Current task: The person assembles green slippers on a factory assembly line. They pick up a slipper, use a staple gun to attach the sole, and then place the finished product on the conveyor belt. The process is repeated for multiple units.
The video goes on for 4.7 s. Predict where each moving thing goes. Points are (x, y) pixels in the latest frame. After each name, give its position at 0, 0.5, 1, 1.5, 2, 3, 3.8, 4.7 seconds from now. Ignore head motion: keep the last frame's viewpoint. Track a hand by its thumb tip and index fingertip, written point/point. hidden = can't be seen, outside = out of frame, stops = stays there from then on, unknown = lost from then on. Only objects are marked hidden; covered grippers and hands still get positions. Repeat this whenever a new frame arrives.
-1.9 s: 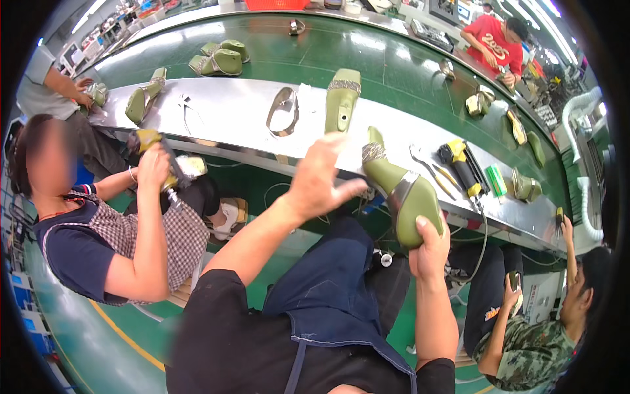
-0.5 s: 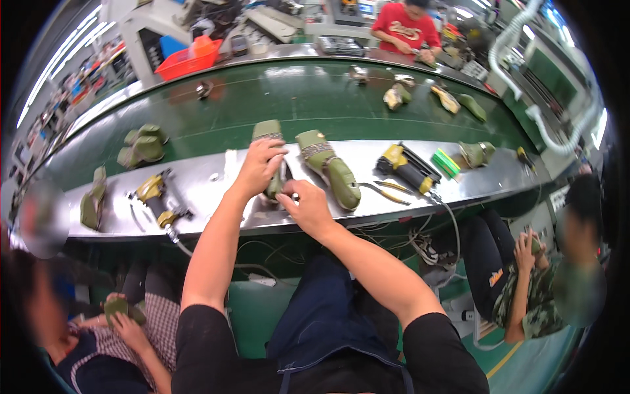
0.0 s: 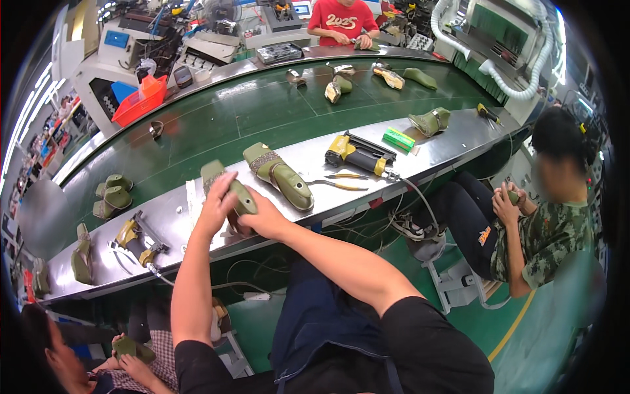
green slipper on last with glitter band: (228, 190) (354, 299) (356, 298) (363, 293) (361, 296) stops
metallic strap loop: (236, 219) (360, 294) (355, 260) (354, 258) (350, 263) (352, 261) stops
left hand: (236, 195)/(235, 175) (360, 315)/(344, 284) (356, 282)/(359, 285) (358, 278)/(362, 283) (359, 281)/(365, 286) (355, 284)/(347, 280) (351, 268)/(351, 259) (350, 264)/(349, 260)
right hand: (242, 219)/(239, 188) (375, 293)/(366, 284) (353, 265)/(355, 261) (354, 260)/(358, 260) (355, 263)/(356, 265) (356, 273)/(360, 264) (360, 264)/(358, 257) (360, 264)/(357, 259)

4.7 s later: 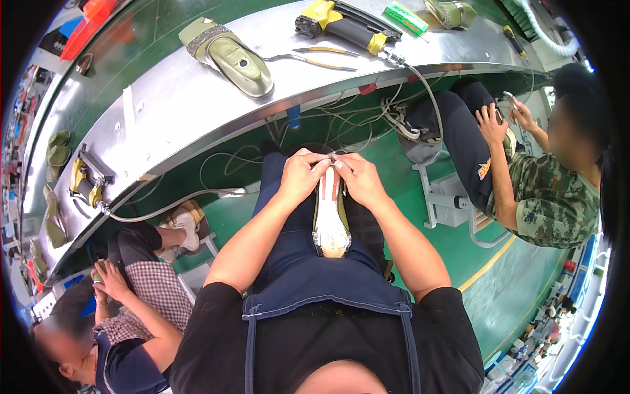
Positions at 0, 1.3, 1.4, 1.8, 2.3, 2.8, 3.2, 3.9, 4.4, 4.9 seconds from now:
metallic strap loop: (331, 158) (340, 172) (343, 173) (343, 176) (348, 178) (345, 172) (346, 172) (346, 174) (346, 177) (338, 177)
yellow-handled lasting pliers: (313, 56) (313, 56) (313, 56) (313, 56) (354, 109) (347, 194) (347, 194) (349, 198) (343, 208) (333, 184)
left hand: (326, 162)/(325, 157) (339, 217)/(329, 202) (339, 216)/(328, 202) (342, 220)/(322, 187) (345, 223)/(320, 181) (345, 221)/(320, 180) (345, 220)/(320, 180) (345, 224)/(322, 181) (333, 190)/(342, 195) (338, 200)/(335, 189)
right hand: (338, 164)/(335, 157) (332, 196)/(329, 205) (333, 197)/(332, 208) (321, 87)/(328, 52) (355, 136)/(356, 127) (368, 200)/(359, 192) (362, 203)/(360, 194) (369, 204)/(364, 195) (365, 215)/(363, 205) (357, 206)/(328, 178)

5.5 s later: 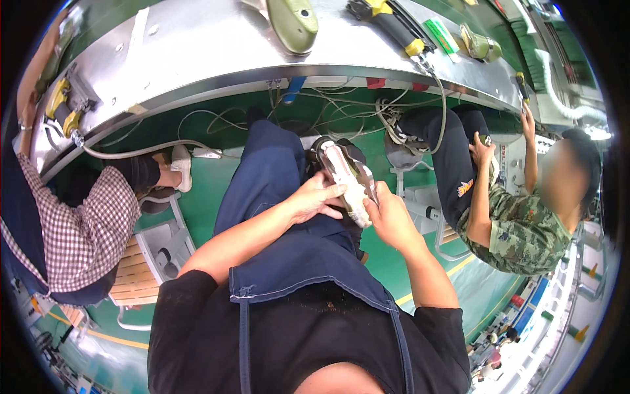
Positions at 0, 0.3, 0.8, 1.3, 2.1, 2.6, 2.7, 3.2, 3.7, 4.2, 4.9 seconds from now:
green slipper on last with glitter band: (345, 182) (360, 166) (363, 164) (361, 160) (360, 159) (365, 146) (364, 143) (363, 140) (357, 144) (363, 143) (364, 150)
metallic strap loop: (325, 151) (345, 152) hidden hidden hidden hidden hidden hidden hidden hidden hidden
yellow-handled lasting pliers: (361, 169) (373, 174) (360, 192) (360, 184) (353, 186) (421, 115) (430, 76) (377, 8) hidden hidden hidden
yellow and black staple gun: (390, 21) (390, 21) (390, 21) (390, 21) (390, 21) (390, 21) (390, 21) (384, 15) (414, 138) (374, 187) (388, 190)
left hand: (346, 188)/(335, 169) (330, 176)/(335, 138) (334, 176)/(346, 146) (332, 172)/(346, 141) (330, 169)/(346, 149) (340, 168)/(351, 148) (341, 168)/(351, 147) (340, 166)/(350, 145) (342, 166)/(351, 146) (341, 168)/(351, 146) (343, 175)/(353, 154)
right hand: (367, 201)/(373, 190) (372, 187)/(380, 183) (356, 188)/(350, 185) (356, 176)/(356, 188) (351, 177)/(348, 192) (418, 129)/(419, 126) (427, 93)/(431, 85) (372, 30)/(385, 16) (403, 160)/(406, 146) (368, 209)/(370, 197) (377, 210)/(382, 207)

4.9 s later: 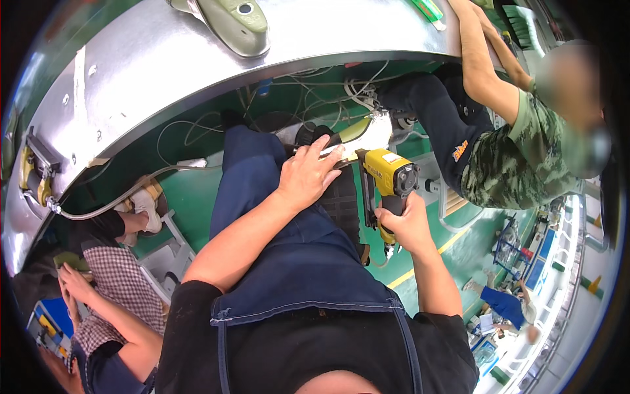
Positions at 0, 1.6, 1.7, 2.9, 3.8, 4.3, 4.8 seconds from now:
green slipper on last with glitter band: (352, 141) (314, 186) (314, 185) (313, 178) (326, 189) (323, 196) (308, 179)
yellow-handled lasting pliers: hidden outside outside (340, 7) stops
yellow and black staple gun: (387, 187) outside stops
left hand: (334, 172)/(341, 149) (303, 133)/(315, 130) (305, 132)/(316, 130) (311, 139)/(301, 124) (331, 196)/(315, 111) (330, 192)/(316, 118) (319, 185)/(283, 96)
right hand: (378, 210)/(383, 204) outside (349, 1)/outside (317, 135)/(315, 124) (339, 246)/(367, 249) (339, 251)/(354, 259) (322, 259)/(323, 265)

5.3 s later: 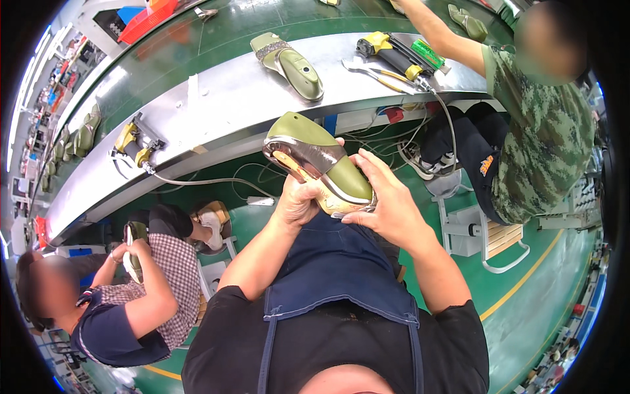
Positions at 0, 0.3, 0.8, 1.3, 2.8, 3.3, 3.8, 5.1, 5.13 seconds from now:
green slipper on last with glitter band: (287, 67) (287, 67) (287, 67) (282, 59) (247, 17) stops
green slipper on last with glitter band: (319, 164) (321, 160) (289, 135) (246, 85) (230, 31) stops
metallic strap loop: (310, 156) (315, 165) (281, 138) hidden hidden hidden hidden hidden hidden
green slipper on last with glitter band: hidden hidden (382, 2) (382, 2) (382, 2) (372, 3) outside (270, 83) (270, 82)
left hand: (314, 185)/(331, 135) (265, 187)/(312, 131) (243, 147)/(261, 128) (266, 110)/(234, 93) (243, 81)/(230, 66) (243, 82)/(232, 65) (246, 70)/(232, 59) (286, 113)/(261, 96) (286, 113)/(261, 96)
right hand: (346, 218)/(358, 157) (366, 201)/(362, 149) (352, 125)/(333, 88) (285, 95)/(291, 76) (290, 3)/(299, 9) (382, 10)/(396, 6) outside (482, 74)/(484, 73) (481, 69)/(484, 66)

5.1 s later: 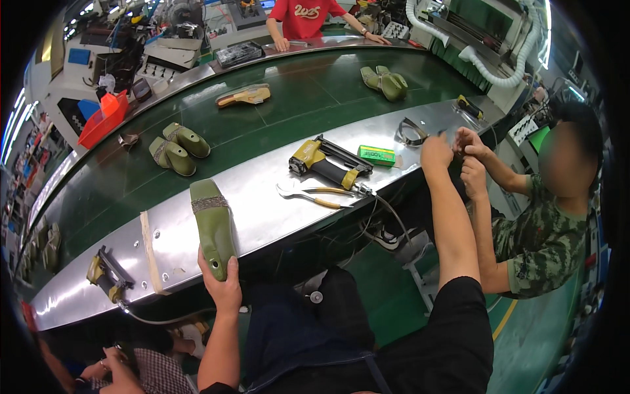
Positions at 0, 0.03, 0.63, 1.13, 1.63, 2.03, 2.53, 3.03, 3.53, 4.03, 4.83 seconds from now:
green slipper on last with glitter band: (213, 227) (212, 226) (219, 219) (218, 219) (218, 219) (220, 222) (278, 278) (323, 324) (317, 324) stops
metallic strap loop: (411, 132) (411, 132) (367, 117) (236, 220) (233, 231) (239, 235) (299, 288) (314, 296) (318, 287) stops
left hand: (232, 259)/(207, 243) (232, 259)/(207, 243) (245, 247)/(211, 233) (203, 235)/(203, 217) (206, 217)/(211, 208) (212, 215)/(216, 208) (279, 304)/(276, 251) (329, 315)/(323, 311) (310, 293)/(310, 289) (314, 293)/(316, 281) (315, 290)/(316, 284)
right hand: (428, 146)/(431, 142) (427, 141)/(429, 135) (382, 118)/(384, 115) (255, 234)/(261, 230) (241, 258)/(244, 241) (237, 264)/(245, 237) (305, 271)/(289, 263) (327, 298)/(328, 298) (324, 292)/(325, 289) stops

